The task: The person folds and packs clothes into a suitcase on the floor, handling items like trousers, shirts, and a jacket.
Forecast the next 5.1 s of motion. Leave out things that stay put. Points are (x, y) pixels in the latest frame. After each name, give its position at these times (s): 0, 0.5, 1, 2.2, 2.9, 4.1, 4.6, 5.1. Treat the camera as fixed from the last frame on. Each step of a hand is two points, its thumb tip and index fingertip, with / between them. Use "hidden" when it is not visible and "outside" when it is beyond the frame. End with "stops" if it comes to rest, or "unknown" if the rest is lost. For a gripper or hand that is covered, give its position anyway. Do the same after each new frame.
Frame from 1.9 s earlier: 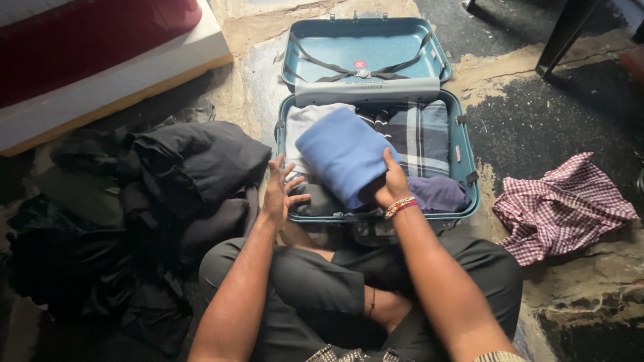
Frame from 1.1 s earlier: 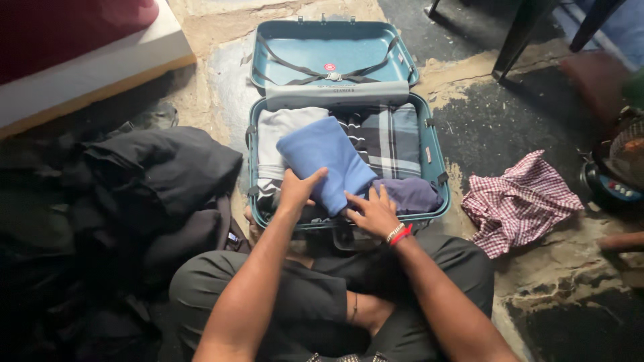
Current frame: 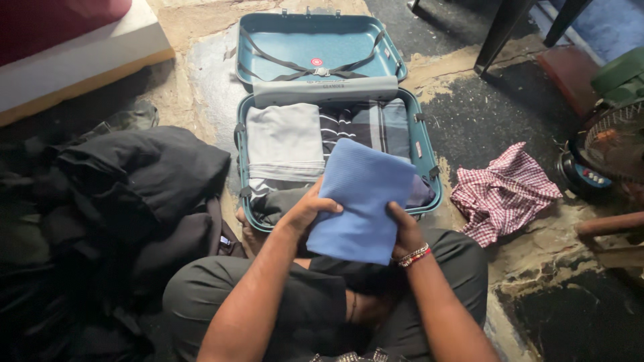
folded blue garment: (362, 201) (376, 192) (368, 176) (396, 120) (395, 134) (388, 129) stops
left hand: (336, 210)/(344, 172) (347, 211)/(345, 181) (340, 203)/(331, 168) (336, 199)/(317, 168) (336, 201)/(317, 170) (334, 200)/(315, 170) stops
right hand: (390, 204)/(371, 197) (388, 201)/(382, 190) (372, 211)/(371, 191) (414, 144)/(423, 119) (367, 141)/(383, 113) (351, 137)/(366, 109) (352, 138)/(367, 108) (351, 147)/(369, 115)

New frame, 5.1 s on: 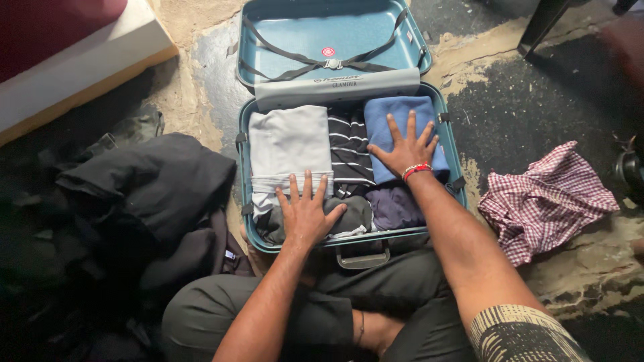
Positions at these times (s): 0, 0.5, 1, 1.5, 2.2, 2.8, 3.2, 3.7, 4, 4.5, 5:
black trousers: (149, 189) (149, 189) (149, 189) (149, 186) (160, 183) (193, 214) (277, 220) (407, 298) (389, 151) (404, 157) (328, 162)
left hand: (344, 208)/(323, 175) (342, 208)/(324, 176) (332, 218)/(327, 190) (188, 188)/(151, 185) (172, 185)/(166, 192) (212, 209)/(206, 190) (229, 230)/(226, 175) (302, 210)/(272, 148) (304, 189)/(302, 151) (214, 236)/(284, 221) (219, 213)/(227, 177)
right hand: (369, 150)/(389, 114) (378, 176)/(399, 141) (391, 183)/(408, 157) (389, 199)/(401, 174) (390, 207)/(398, 189) (319, 243)/(342, 197) (365, 192)/(354, 153) (461, 224)/(461, 188) (542, 112)/(569, 57) (541, 29)/(526, 23) (455, 115)/(454, 106)

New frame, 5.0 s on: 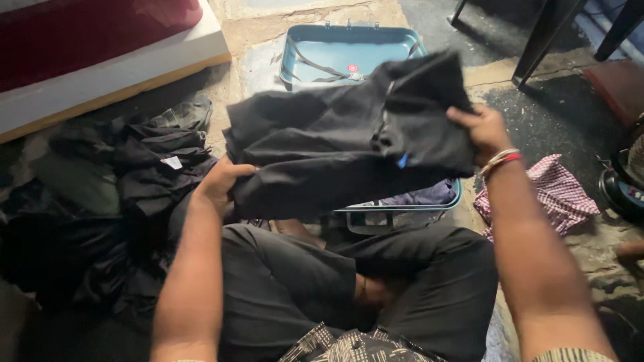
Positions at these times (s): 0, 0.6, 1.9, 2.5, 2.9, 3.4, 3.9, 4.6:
black trousers: (347, 141) (328, 168) (350, 163) (375, 146) (375, 158) (379, 163) (371, 161) (373, 161)
left hand: (257, 171)/(265, 147) (267, 177)/(268, 172) (262, 165)/(293, 157) (248, 157)/(287, 155) (304, 177)/(307, 174) (349, 195)/(335, 179) (329, 159)/(342, 166) (348, 165)/(334, 141)
right hand: (453, 112)/(454, 107) (390, 177)/(400, 162) (281, 221)/(300, 160) (405, 149)/(416, 142) (422, 163)/(442, 154) (420, 164)/(418, 161) (409, 182)/(396, 178) (408, 175)/(405, 160)

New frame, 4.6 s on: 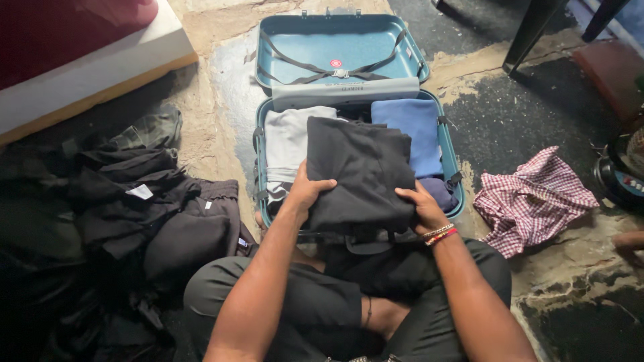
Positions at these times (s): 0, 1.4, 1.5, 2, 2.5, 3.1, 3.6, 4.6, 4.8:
black trousers: (359, 175) (315, 158) (313, 157) (312, 159) (314, 166) (318, 166) (316, 159) stops
left hand: (334, 184)/(317, 156) (314, 127)/(292, 104) (318, 132)/(295, 106) (318, 147)/(301, 120) (319, 153)/(298, 127) (319, 151)/(303, 125) (318, 183)/(313, 150) (300, 195)/(305, 158) (302, 185)/(299, 162)
right hand: (399, 190)/(393, 173) (352, 171)/(359, 146) (351, 171)/(358, 146) (298, 132)/(301, 107) (296, 130)/(304, 121) (307, 181)/(307, 137) (316, 196)/(312, 144) (315, 192)/(312, 151) (317, 193)/(315, 151)

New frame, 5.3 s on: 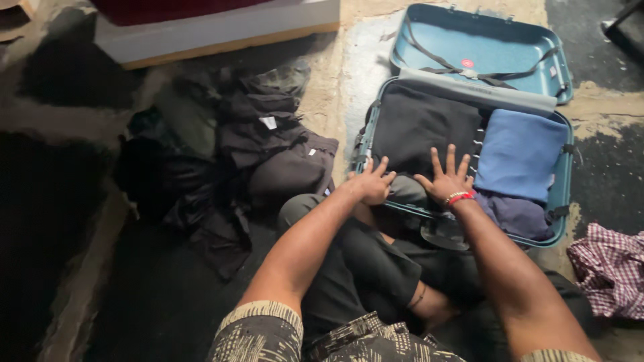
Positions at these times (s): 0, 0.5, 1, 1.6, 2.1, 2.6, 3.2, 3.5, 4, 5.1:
dark brown garment with white tag: (257, 131) (257, 131) (253, 131) (316, 113) (444, 246) (417, 187) (417, 179) (411, 182) (455, 171) (438, 156)
left hand: (388, 189)/(394, 169) (330, 147)/(322, 135) (245, 141)/(230, 146) (310, 95)/(317, 92) (391, 130)/(416, 114) (368, 137)/(371, 133) (369, 150)/(369, 157) (373, 161)/(375, 157) (390, 175)/(393, 160) (290, 87)/(304, 89)
right hand: (415, 179)/(434, 149) (434, 216)/(426, 198) (419, 223)/(432, 195) (421, 221)/(436, 196) (492, 241)/(451, 213) (512, 209)/(487, 189) (392, 204)/(398, 170) (464, 149)/(466, 145) (559, 118)/(558, 108) outside

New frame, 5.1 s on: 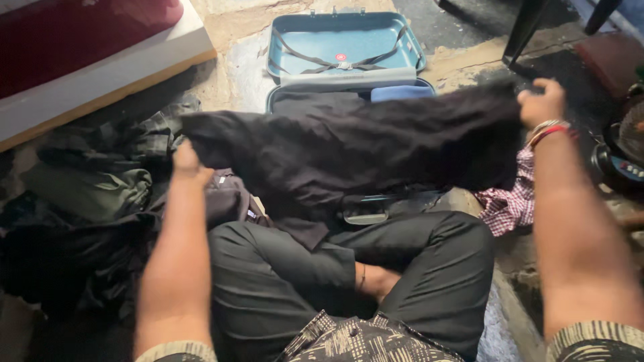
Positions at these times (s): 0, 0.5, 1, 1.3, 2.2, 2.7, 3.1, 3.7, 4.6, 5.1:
dark brown garment with white tag: (347, 151) (353, 160) (352, 158) (350, 163) (355, 157) (359, 168) (356, 165) (351, 163) (357, 163) (355, 160)
left hand: (189, 131)/(205, 128) (284, 190)/(245, 169) (284, 199)/(268, 198) (285, 204)/(271, 194) (308, 227)/(306, 228) (316, 246)/(314, 242) (301, 218)/(299, 200) (285, 176)/(266, 192) (278, 178)/(273, 186) (258, 168)/(253, 159)
right hand: (518, 93)/(528, 79) (430, 175)/(446, 150) (348, 222)/(349, 207) (316, 236)/(320, 202) (338, 225)/(333, 208) (333, 236)/(319, 218) (345, 206)/(327, 200) (320, 216)/(314, 189) (461, 153)/(457, 165) (469, 151)/(482, 148)

